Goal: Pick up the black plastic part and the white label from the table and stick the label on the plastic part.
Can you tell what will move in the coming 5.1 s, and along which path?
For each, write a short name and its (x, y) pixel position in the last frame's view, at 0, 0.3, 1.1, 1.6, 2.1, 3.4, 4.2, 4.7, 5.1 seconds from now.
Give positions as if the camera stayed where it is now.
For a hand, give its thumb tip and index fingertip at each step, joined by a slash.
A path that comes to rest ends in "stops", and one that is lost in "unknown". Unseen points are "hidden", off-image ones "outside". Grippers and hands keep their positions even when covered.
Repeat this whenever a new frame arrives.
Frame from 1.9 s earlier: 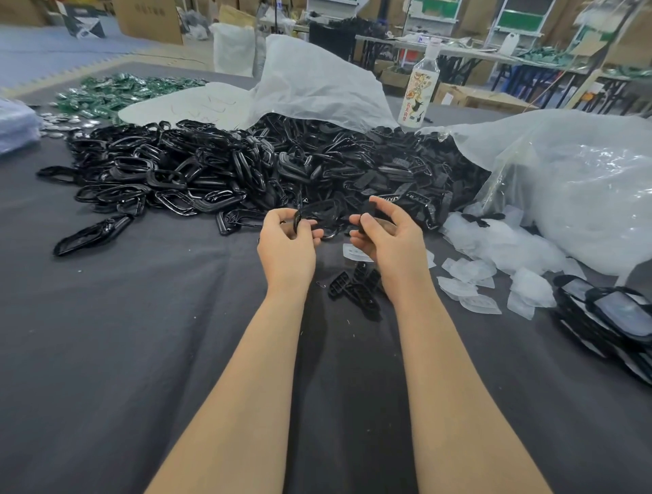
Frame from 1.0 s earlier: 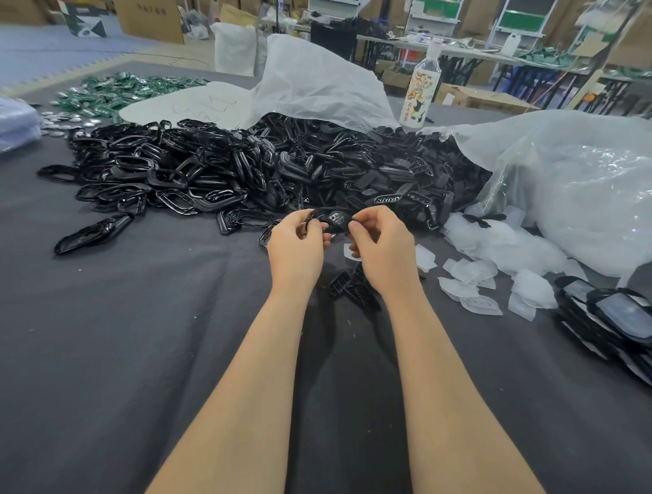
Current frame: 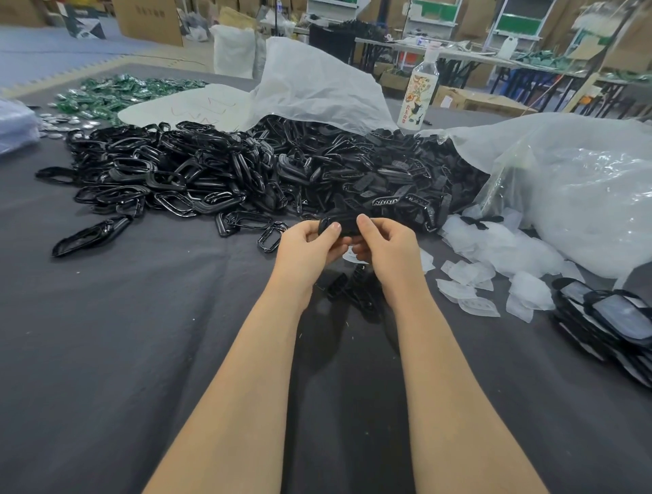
black oval plastic frame: (342, 226) (341, 227) (346, 231) (345, 229) (310, 215) (318, 223) (347, 222) stops
black plastic insert: (344, 226) (344, 227) (347, 231) (346, 229) (313, 214) (322, 222) hidden hidden hidden
translucent white label: (354, 256) (354, 256) (354, 256) (354, 256) (358, 254) (358, 216) (350, 220) stops
left hand: (336, 226)/(341, 230) (332, 230)/(337, 232) (339, 232)/(346, 234) (337, 233)/(343, 232) (299, 218)/(301, 213) (311, 221)/(309, 213) (339, 219)/(340, 213) (335, 223)/(339, 213) (333, 221)/(337, 215)
right hand: (361, 216)/(351, 227) (357, 220)/(353, 236) (359, 224)/(360, 228) (357, 227)/(361, 227) (371, 238)/(371, 236) (370, 222)/(370, 214) (365, 212)/(364, 213) (357, 217)/(363, 212) (359, 218)/(370, 210)

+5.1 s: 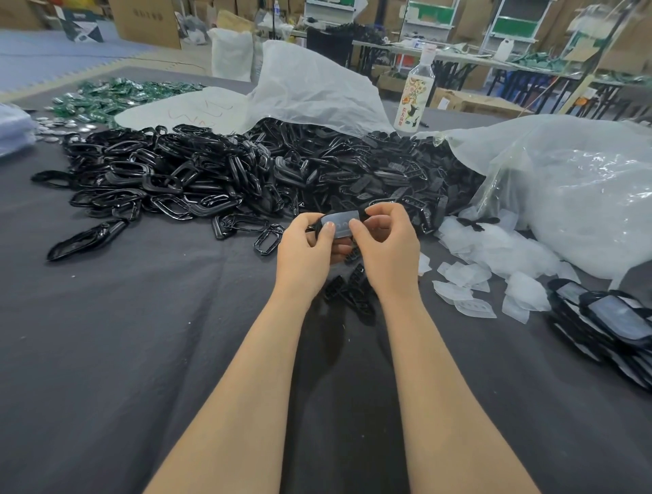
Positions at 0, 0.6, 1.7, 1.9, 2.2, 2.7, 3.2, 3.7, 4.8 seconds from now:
left hand: (328, 223)/(332, 217) (336, 223)/(340, 216) (330, 223)/(332, 221) (324, 222)/(326, 219) (329, 225)/(332, 218) (335, 225)/(340, 217) (336, 229)/(341, 221) stops
right hand: (354, 220)/(365, 212) (352, 219)/(358, 215) (344, 218)/(355, 216) (341, 216)/(340, 214) (356, 217)/(353, 215) (361, 217)/(359, 213) (362, 222)/(376, 211) (361, 223)/(359, 218) (352, 227)/(341, 224)

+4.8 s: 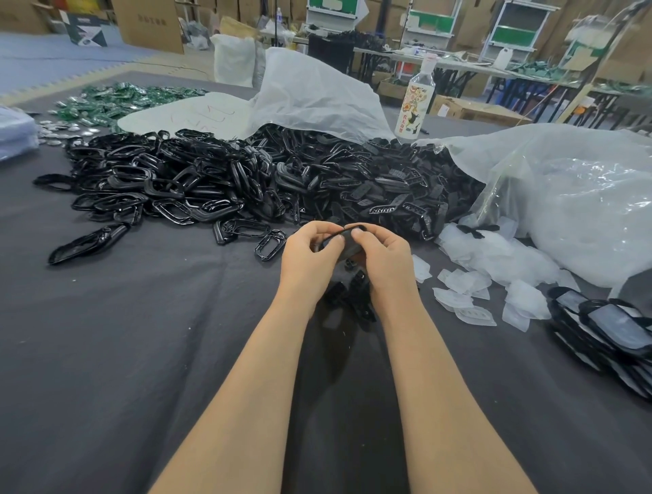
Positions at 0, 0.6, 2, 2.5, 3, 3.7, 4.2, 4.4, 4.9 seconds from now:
left hand: (340, 236)/(345, 230) (333, 237)/(343, 228) (338, 242)/(340, 222) (333, 241)/(336, 224) (328, 246)/(334, 224) (334, 241)/(343, 226) stops
right hand: (353, 233)/(342, 230) (355, 233)/(347, 227) (347, 240)/(342, 239) (351, 243)/(344, 238) (355, 248)/(345, 240) (357, 237)/(348, 239) (353, 235)/(342, 237) stops

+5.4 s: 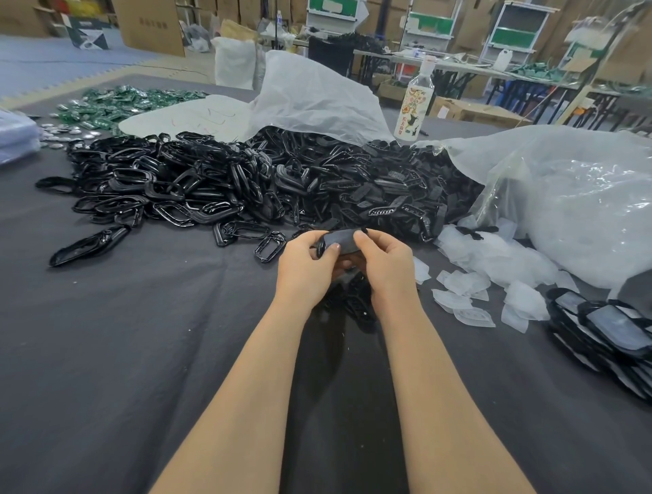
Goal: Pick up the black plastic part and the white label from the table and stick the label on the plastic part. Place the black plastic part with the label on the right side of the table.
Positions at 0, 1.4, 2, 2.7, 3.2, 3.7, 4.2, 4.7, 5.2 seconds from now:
black oval plastic frame: (339, 242) (339, 243) (335, 238) (527, 258) (605, 314) (599, 321) stops
translucent white label: (341, 241) (341, 243) (336, 238) (528, 259) (606, 316) (600, 321) stops
left hand: (336, 245)/(343, 236) (323, 248)/(323, 239) (326, 250)/(329, 235) (512, 243)/(502, 243) (586, 297)/(564, 285) (456, 234)/(461, 222) (246, 234)/(240, 222) (298, 223)/(307, 236) (303, 236)/(302, 229)
right hand: (355, 235)/(346, 235) (359, 249)/(352, 237) (346, 247)/(345, 236) (546, 267)/(550, 270) (633, 321)/(643, 320) (470, 266)/(468, 262) (318, 248)/(317, 227) (333, 235)/(324, 228) (392, 254)/(400, 253)

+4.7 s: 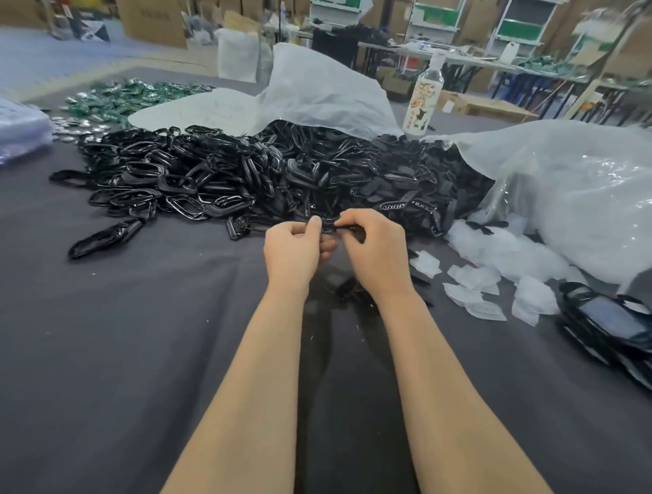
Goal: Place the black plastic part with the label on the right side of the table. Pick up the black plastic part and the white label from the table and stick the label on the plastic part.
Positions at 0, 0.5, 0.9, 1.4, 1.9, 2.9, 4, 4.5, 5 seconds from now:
black oval plastic frame: (331, 226) (323, 229) (336, 227) (338, 228) (336, 227) (339, 228) (348, 227) stops
black plastic insert: (402, 249) (402, 250) (363, 221) (357, 227) (360, 221) (363, 219) (351, 226) stops
left hand: (312, 218)/(320, 230) (316, 230)/(315, 223) (321, 230)/(323, 225) (322, 230)/(324, 219) (323, 233)/(320, 220) (324, 233)/(323, 221) (339, 229)/(338, 216) (339, 229)/(337, 215) (344, 229)/(343, 215)
right hand: (347, 229)/(337, 222) (403, 249)/(410, 248) (377, 227)/(375, 221) (372, 231)/(367, 224) (368, 232)/(368, 226) (369, 229)/(369, 219) (387, 235)/(378, 223) (365, 231)/(370, 220) (366, 227)/(371, 218)

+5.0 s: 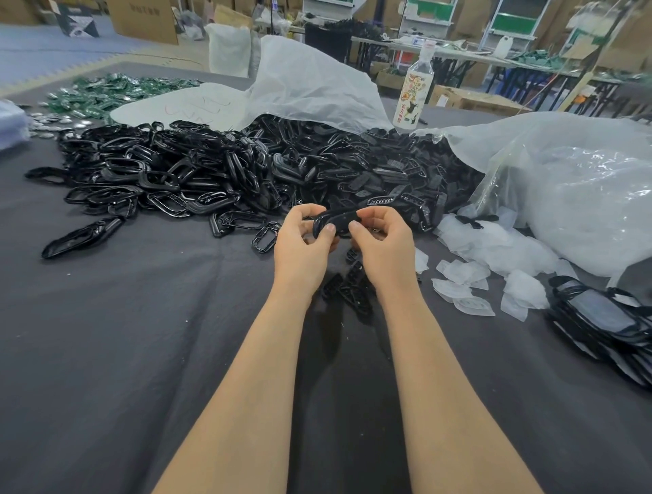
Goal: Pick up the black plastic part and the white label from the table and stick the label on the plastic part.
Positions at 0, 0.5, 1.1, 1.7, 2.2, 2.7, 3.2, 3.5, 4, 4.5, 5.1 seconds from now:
translucent white label: (421, 261) (421, 261) (421, 261) (421, 261) (421, 261) (421, 261) (421, 261) (421, 261) (409, 245) (400, 232) (382, 218)
left hand: (329, 225)/(327, 211) (331, 227)/(329, 212) (326, 227)/(320, 213) (327, 223)/(331, 210) (329, 230)/(331, 219) (327, 230)/(327, 232) (327, 225)/(325, 228) (331, 231)/(330, 233) (321, 231)/(322, 230) (316, 229)/(315, 224) (319, 228)/(318, 223)
right hand: (352, 223)/(356, 214) (353, 222)/(353, 217) (346, 222)/(346, 214) (351, 222)/(351, 224) (356, 221)/(363, 205) (364, 230)/(354, 218) (363, 228)/(355, 217) (358, 231)/(356, 220) (403, 225)/(408, 217) (404, 222)/(398, 240) (386, 218)/(396, 208)

